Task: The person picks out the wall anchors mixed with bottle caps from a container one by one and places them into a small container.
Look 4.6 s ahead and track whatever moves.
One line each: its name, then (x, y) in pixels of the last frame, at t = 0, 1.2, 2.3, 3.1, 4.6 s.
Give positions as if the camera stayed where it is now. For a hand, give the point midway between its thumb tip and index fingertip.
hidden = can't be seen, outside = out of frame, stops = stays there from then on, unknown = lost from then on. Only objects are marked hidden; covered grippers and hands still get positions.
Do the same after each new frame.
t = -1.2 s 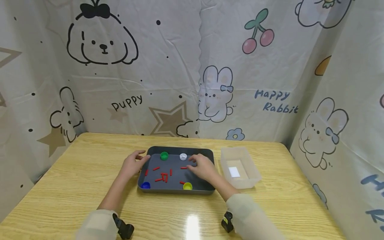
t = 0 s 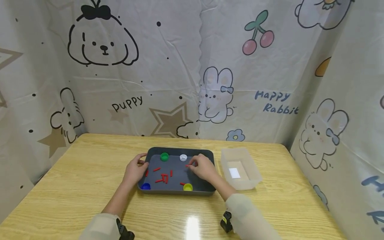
red wall anchor: (187, 166) (215, 151) (234, 153) (239, 151) hidden
right hand: (189, 165) (216, 151) (234, 153) (239, 152) (217, 156)

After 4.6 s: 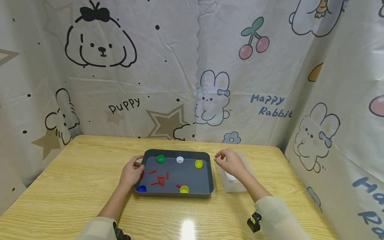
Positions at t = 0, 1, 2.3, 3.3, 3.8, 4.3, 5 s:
right hand: (214, 158) (190, 173) (179, 182) (179, 183) (181, 184) stops

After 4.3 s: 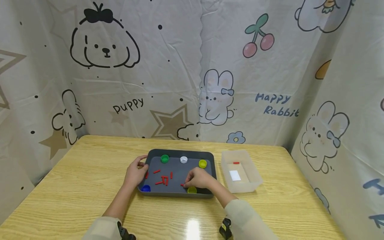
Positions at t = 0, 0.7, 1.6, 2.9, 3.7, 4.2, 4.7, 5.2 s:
red wall anchor: (183, 185) (184, 184) (192, 173) (212, 161) (231, 159) (238, 160) (240, 160) (234, 173)
right hand: (186, 184) (186, 183) (194, 172) (215, 161) (232, 160) (239, 160) stops

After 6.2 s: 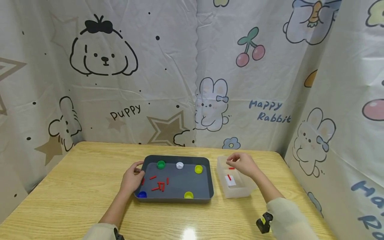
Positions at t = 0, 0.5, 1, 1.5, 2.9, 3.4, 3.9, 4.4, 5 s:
red wall anchor: (167, 181) (167, 181) (167, 181) (167, 181) (168, 182) (168, 181) (169, 180) (174, 179) (185, 174)
right hand: (227, 161) (214, 161) (202, 164) (189, 168) (169, 181) (168, 181) (169, 180) (173, 179) (184, 174)

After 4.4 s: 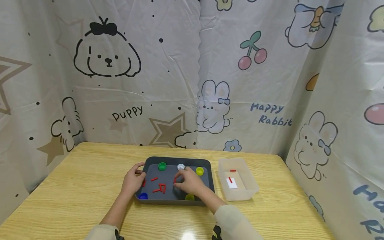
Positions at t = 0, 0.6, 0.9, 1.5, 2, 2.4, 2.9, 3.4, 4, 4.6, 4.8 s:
red wall anchor: (175, 181) (187, 176) (193, 172) (207, 167) (222, 165) (233, 166) (241, 168) (239, 169) (237, 181) stops
right hand: (175, 181) (186, 176) (192, 173) (206, 167) (220, 165) (231, 165) (239, 168) (238, 169) (237, 169) (233, 166) (228, 166)

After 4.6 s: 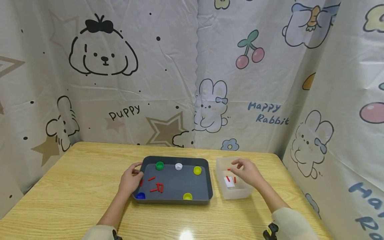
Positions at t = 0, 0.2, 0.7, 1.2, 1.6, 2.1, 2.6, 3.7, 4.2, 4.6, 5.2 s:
red wall anchor: (161, 190) (161, 190) (161, 190) (161, 190) (161, 190) (161, 190) (161, 190) (162, 189) (162, 189) (166, 186) (177, 179)
right hand: (230, 165) (226, 165) (212, 165) (198, 168) (186, 173) (175, 178) (165, 185) (163, 188) (163, 188) (166, 185) (177, 178)

